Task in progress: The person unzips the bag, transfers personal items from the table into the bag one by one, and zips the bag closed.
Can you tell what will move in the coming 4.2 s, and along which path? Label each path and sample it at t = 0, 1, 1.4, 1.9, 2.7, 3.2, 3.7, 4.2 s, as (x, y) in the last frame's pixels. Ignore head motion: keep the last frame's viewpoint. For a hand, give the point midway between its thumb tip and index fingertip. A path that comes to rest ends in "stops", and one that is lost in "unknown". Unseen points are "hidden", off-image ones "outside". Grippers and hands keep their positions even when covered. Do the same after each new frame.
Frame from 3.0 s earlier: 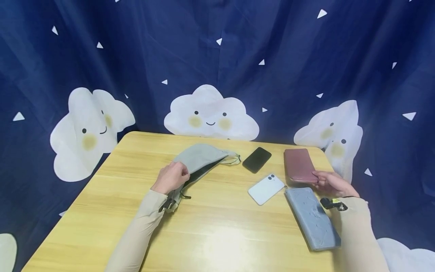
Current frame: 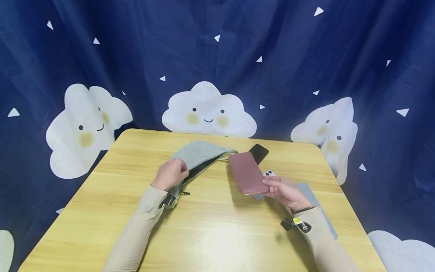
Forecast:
maroon wallet: (248, 174) (224, 181) (218, 179) (210, 172) (208, 167) (206, 169) stops
left hand: (185, 173) (187, 174) (187, 175) (189, 176) (191, 176) (193, 177) (191, 176) (196, 175)
right hand: (261, 183) (237, 188) (228, 186) (219, 181) (213, 176) (204, 178) (200, 183) (197, 181)

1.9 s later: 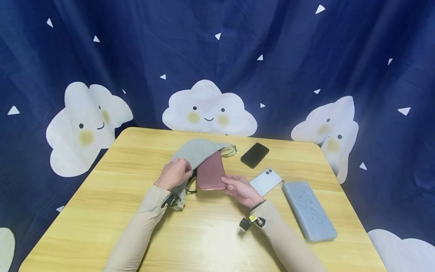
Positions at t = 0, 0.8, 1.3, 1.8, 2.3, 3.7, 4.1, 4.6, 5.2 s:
maroon wallet: (211, 171) (208, 165) (207, 167) (204, 171) (204, 169) (204, 168) (200, 170) stops
right hand: (219, 180) (214, 174) (205, 177) (200, 181) (197, 180) (196, 180) (199, 185) (220, 183) (263, 175)

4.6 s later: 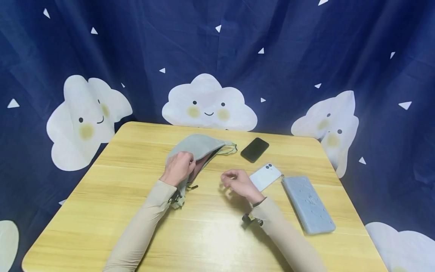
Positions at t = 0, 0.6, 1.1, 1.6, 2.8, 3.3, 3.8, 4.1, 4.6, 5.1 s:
light blue wallet: (308, 204) (308, 204) (308, 204) (307, 204) (307, 204) (305, 200) (292, 188) (275, 182) (246, 178) (232, 178)
right hand: (220, 178) (263, 170) (295, 177) (311, 189) (315, 198) (317, 197) (300, 186) (282, 180) (252, 176) (239, 175)

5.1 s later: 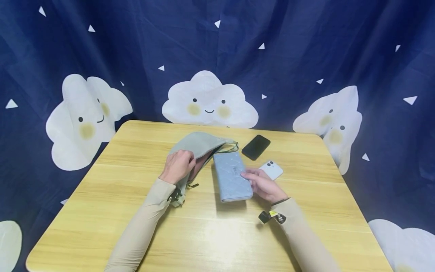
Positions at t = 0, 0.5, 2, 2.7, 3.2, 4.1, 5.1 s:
gray-green waist bag: (194, 151) (194, 151) (191, 149) (190, 149) (190, 148) (184, 147) (191, 146)
light blue wallet: (232, 177) (225, 177) (210, 161) (207, 159) stops
left hand: (190, 163) (189, 163) (192, 163) (194, 163) (193, 162) (203, 147) (190, 163)
right hand: (240, 173) (234, 174) (217, 159) (212, 158) (211, 158) (210, 158) (207, 157)

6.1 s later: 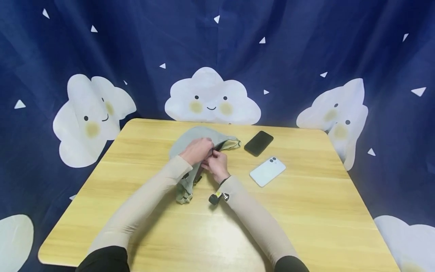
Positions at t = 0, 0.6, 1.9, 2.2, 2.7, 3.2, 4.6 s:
left hand: (208, 150) (201, 159) (191, 162) (191, 162) (191, 161) (191, 162) (190, 158)
right hand: (203, 155) (203, 155) (201, 152) (213, 153) (262, 148) (268, 147) (259, 143)

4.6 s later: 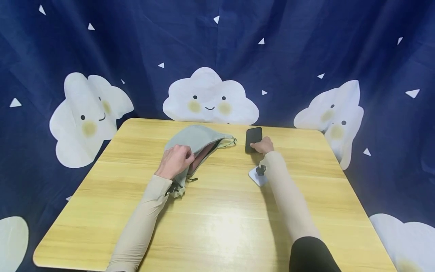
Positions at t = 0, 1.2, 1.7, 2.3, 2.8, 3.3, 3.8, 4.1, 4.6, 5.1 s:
black smartphone: (254, 141) (253, 152) (247, 158) (231, 160) (219, 157) (209, 157) (203, 154) (202, 154) (201, 155) hidden
right hand: (257, 143) (258, 156) (252, 163) (237, 165) (226, 162) (214, 161) (205, 154) (205, 152) (203, 151) (201, 152)

